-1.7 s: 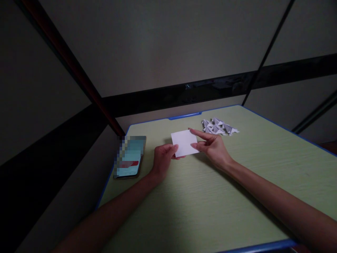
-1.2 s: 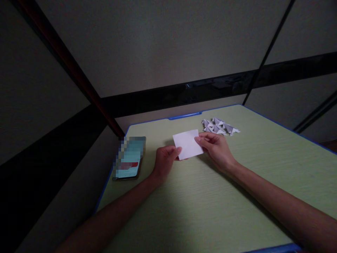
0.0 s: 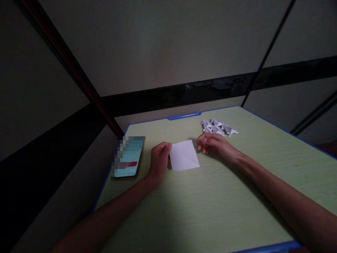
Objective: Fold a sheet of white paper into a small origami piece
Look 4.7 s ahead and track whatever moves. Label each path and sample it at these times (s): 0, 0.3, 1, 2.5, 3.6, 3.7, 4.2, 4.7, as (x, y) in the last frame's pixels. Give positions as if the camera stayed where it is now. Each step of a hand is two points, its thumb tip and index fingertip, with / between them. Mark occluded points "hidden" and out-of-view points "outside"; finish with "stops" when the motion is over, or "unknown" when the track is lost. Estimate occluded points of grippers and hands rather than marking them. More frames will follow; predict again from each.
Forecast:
white sheet of paper: (184, 155) (195, 168) (201, 161) (183, 152) (187, 148) stops
left hand: (172, 145)/(168, 156) (186, 153)/(183, 163) (180, 153)/(181, 157) (173, 143)/(172, 152) (181, 145)/(185, 149) (186, 150)/(185, 149) (186, 149)/(185, 148) (185, 149)/(185, 144)
right hand: (200, 141)/(199, 146) (189, 152)/(196, 159) (197, 146)/(204, 153) (193, 155)/(187, 148) (190, 144)/(192, 148) stops

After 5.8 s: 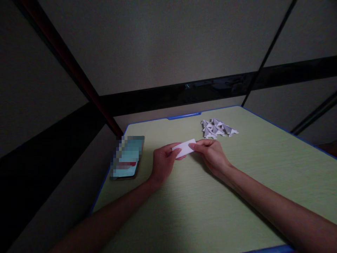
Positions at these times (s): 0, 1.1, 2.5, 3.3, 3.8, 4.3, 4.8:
white sheet of paper: (185, 148) (185, 149) (191, 159) (180, 148) (183, 146) (192, 166) (198, 170)
left hand: (183, 149)/(183, 143) (183, 149)/(184, 147) (188, 156)/(186, 165) (178, 147)/(176, 157) (183, 151)/(180, 156) (190, 158)/(189, 166) (191, 161)/(186, 169)
right hand: (189, 145)/(192, 147) (190, 145)/(204, 143) (190, 142)/(197, 156) (183, 150)/(190, 157) (190, 142)/(193, 149) (188, 150)/(196, 156) (194, 154)/(201, 161)

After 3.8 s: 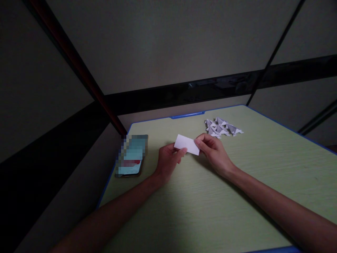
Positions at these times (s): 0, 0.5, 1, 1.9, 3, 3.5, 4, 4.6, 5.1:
white sheet of paper: (187, 145) (196, 165) (203, 168) (199, 149) (181, 155) (177, 147) (187, 147) (192, 144) (190, 146)
left hand: (187, 150)/(184, 155) (195, 157)/(193, 165) (195, 160)/(191, 168) (180, 141)/(186, 151) (174, 144)/(172, 157) (167, 138)/(167, 149) (188, 152)/(183, 148) (180, 145)/(176, 138) (183, 147)/(184, 156)
right hand: (195, 140)/(197, 148) (192, 148)/(201, 155) (199, 153)/(205, 160) (202, 138)/(208, 147) (190, 155)/(195, 160) (195, 146)/(198, 148) (188, 152)/(191, 155) (194, 146)/(196, 152) (194, 139)/(202, 150)

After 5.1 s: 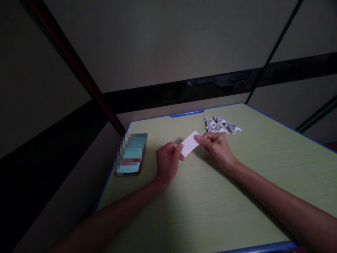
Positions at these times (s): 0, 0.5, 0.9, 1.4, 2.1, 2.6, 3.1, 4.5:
white sheet of paper: (190, 143) (190, 141) (193, 146) (192, 144) (188, 144) (189, 143) (188, 142) (193, 157)
left hand: (183, 145)/(184, 154) (184, 143)/(184, 148) (195, 158)/(192, 153) (196, 157)/(190, 148) (183, 147)/(184, 141) (186, 145)/(187, 141) (175, 140)/(175, 145) (184, 146)/(182, 144)
right hand: (193, 137)/(202, 148) (192, 143)/(194, 148) (191, 147)/(197, 152) (190, 154)/(196, 153) (193, 144)/(199, 148) (192, 146)/(196, 137) (197, 143)/(205, 135) (194, 142)/(196, 141)

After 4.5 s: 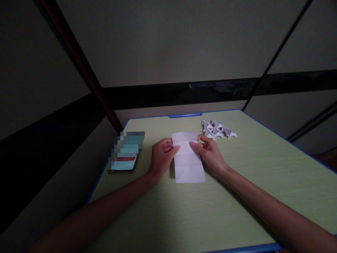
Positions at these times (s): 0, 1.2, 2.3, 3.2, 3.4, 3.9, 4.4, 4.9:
white sheet of paper: (188, 157) (182, 161) (182, 153) (189, 151) (188, 155) (186, 155) (185, 159) (189, 149)
left hand: (181, 147)/(178, 144) (177, 145)/(183, 148) (180, 144)/(180, 148) (181, 144)/(178, 145) (184, 148)/(180, 153) (183, 146)/(180, 152) (189, 152)/(184, 156) (188, 152)/(181, 146)
right hand: (190, 143)/(192, 142) (190, 150)/(196, 145) (188, 153)/(191, 152) (188, 150)/(188, 152) (185, 152)/(185, 150) (191, 147)/(192, 152) (183, 162)/(187, 160) (185, 150)/(191, 148)

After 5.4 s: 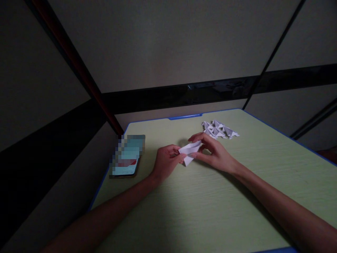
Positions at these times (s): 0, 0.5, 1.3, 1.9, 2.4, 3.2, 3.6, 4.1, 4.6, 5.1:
white sheet of paper: (190, 152) (189, 155) (190, 156) (188, 154) (186, 152) (188, 152) (193, 156) (198, 163) (192, 155) (193, 155)
left hand: (187, 156)/(185, 153) (187, 153)/(189, 159) (187, 154)/(190, 158) (185, 151)/(185, 160) (181, 148)/(182, 155) (182, 151)/(183, 158) (191, 160)/(191, 169) (195, 164)/(193, 174) (189, 157)/(189, 167) (190, 156)/(189, 168)
right hand: (192, 155)/(192, 145) (189, 152)/(194, 155) (190, 153)/(192, 156) (189, 153)/(193, 147) (195, 141)/(198, 141) (198, 140)/(197, 142) (191, 144)/(193, 151) (196, 142)/(198, 154) (189, 146)/(194, 151) (189, 144)/(196, 153)

